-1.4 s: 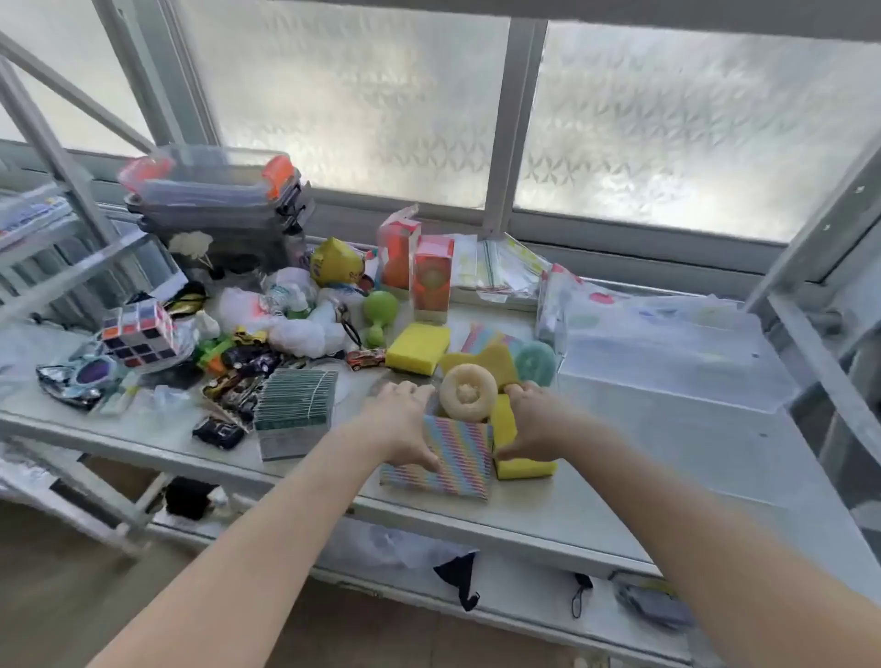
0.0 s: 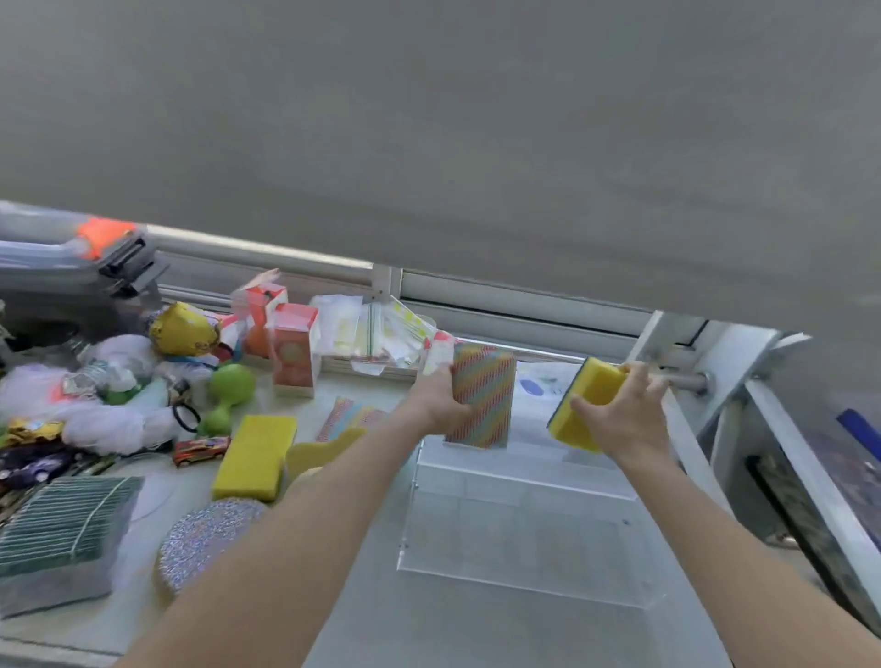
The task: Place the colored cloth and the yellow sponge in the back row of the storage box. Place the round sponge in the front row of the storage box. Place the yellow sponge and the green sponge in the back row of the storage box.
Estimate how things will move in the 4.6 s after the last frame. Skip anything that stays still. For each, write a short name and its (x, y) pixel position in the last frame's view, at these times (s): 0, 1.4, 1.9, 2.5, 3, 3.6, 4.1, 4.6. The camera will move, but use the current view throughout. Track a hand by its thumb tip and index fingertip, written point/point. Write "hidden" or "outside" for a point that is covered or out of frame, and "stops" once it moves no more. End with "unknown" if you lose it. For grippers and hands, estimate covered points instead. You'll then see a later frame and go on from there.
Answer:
rainbow striped scrub cloth: (480, 397) (486, 416) stops
yellow rectangular sponge: (585, 404) (592, 423) stops
round silver and yellow sponge: (209, 543) (229, 549) (402, 474) (444, 524) (439, 508) stops
beige round scrubber: hidden (297, 522) (494, 467) (497, 523) (497, 526) stops
yellow rectangular sponge: (255, 456) (255, 456) (255, 456) (255, 456) (255, 456) (264, 449) (306, 368) (591, 407)
wavy green and yellow sponge: (319, 453) (319, 453) (319, 453) (319, 453) (319, 453) (309, 482) (476, 392) (670, 535)
left hand: (477, 408)/(459, 378) (259, 580)/(210, 472) (415, 453)/(397, 409) (429, 476)/(426, 460) (407, 442)/(392, 421) (274, 448)/(241, 414) (310, 362)/(281, 335) (597, 407)/(568, 374)
right hand: (573, 398)/(620, 372) (297, 525)/(308, 480) (507, 446)/(516, 430) (510, 514)/(522, 500) (455, 477)/(474, 441) (333, 496)/(328, 430) (427, 421)/(505, 330) (661, 535)/(681, 484)

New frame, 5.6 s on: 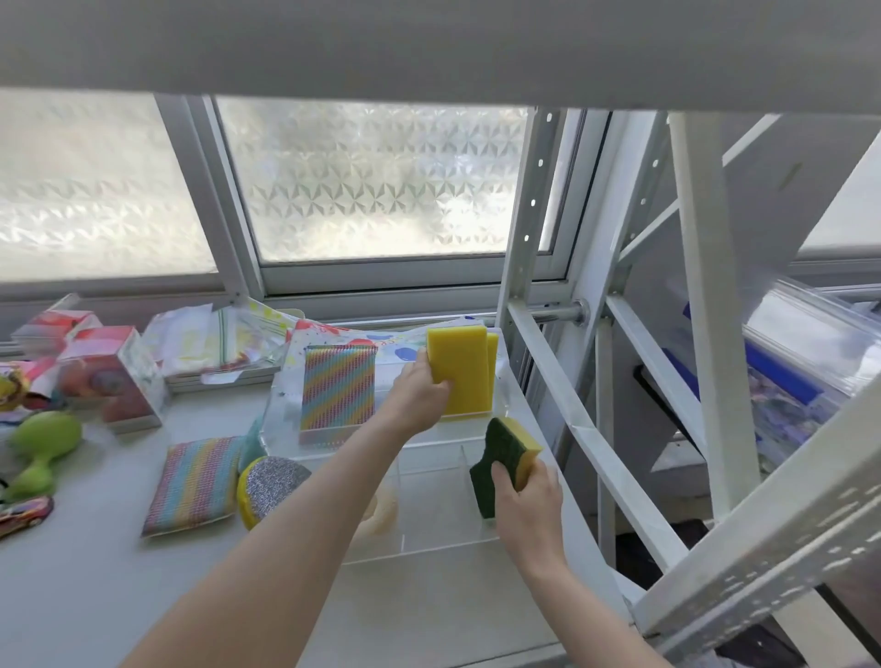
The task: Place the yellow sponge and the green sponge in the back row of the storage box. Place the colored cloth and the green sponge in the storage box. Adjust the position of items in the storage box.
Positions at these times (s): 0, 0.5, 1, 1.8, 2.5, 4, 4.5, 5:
yellow rectangular sponge: (491, 369) (491, 369) hidden hidden hidden hidden (438, 372) (436, 374)
wavy green and yellow sponge: (502, 464) (475, 469) stops
rainbow striped scrub cloth: (194, 483) (194, 483) (180, 496) (158, 327) (344, 387) (362, 394) (353, 376) (353, 366)
teal round scrubber: (253, 441) (257, 432) (260, 424) (272, 326) (422, 485) (434, 497) stops
left hand: (451, 374)/(431, 348) (360, 349)/(327, 323) (202, 499)/(132, 482) (145, 344)/(122, 333) (319, 408)/(307, 381) (390, 375)/(358, 341) (370, 367)/(334, 331) (375, 360)/(333, 324)
right hand: (493, 462)/(503, 462) (465, 413)/(505, 379) (192, 453)/(198, 411) (250, 333)/(269, 317) (415, 470)/(425, 454) (409, 346)/(455, 315) (423, 341)/(453, 322) (424, 345)/(458, 325)

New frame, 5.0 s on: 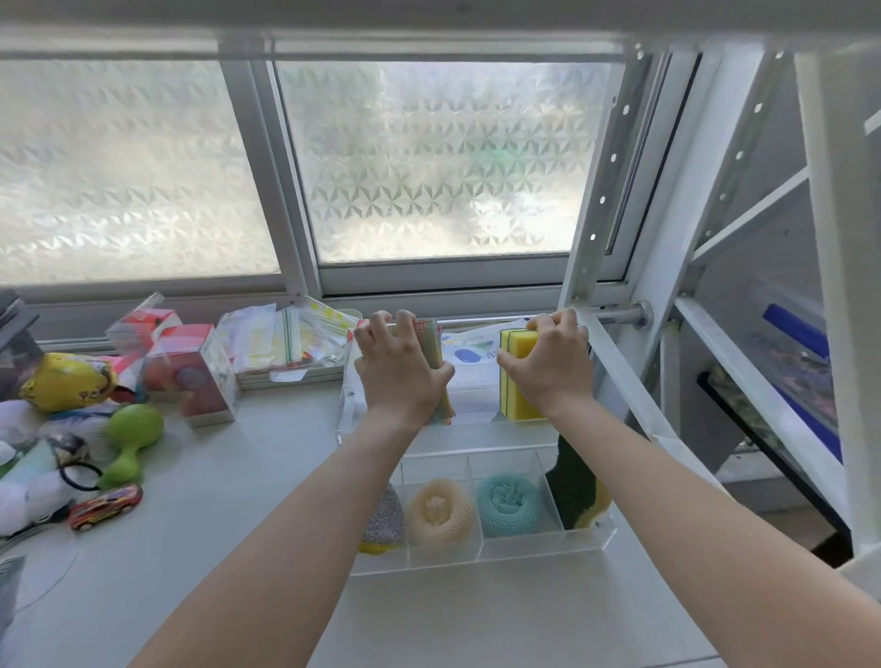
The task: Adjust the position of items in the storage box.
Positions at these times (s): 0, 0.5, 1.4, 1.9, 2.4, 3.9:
round silver and yellow sponge: (383, 519) (383, 519) (383, 519) (367, 506) (369, 506) (350, 500)
beige round scrubber: (439, 511) (439, 511) (439, 511) (439, 511) (439, 511) (459, 513)
wavy green and yellow sponge: (577, 486) (577, 486) (577, 486) (581, 479) (581, 482) (600, 477)
rainbow striped scrub cloth: (428, 368) (429, 376) (421, 380) (409, 393) stops
teal round scrubber: (508, 503) (508, 503) (508, 503) (508, 503) (508, 503) (490, 506)
left hand: (448, 362)/(406, 325) (448, 378)/(407, 338) (458, 403)/(391, 332) (369, 469)/(319, 433) (366, 496)/(339, 451) (460, 528)/(452, 488)
right hand: (498, 347)/(532, 328) (490, 347)/(528, 324) (485, 381)/(551, 320) (574, 456)/(602, 412) (572, 472)/(585, 445) (486, 528)/(492, 479)

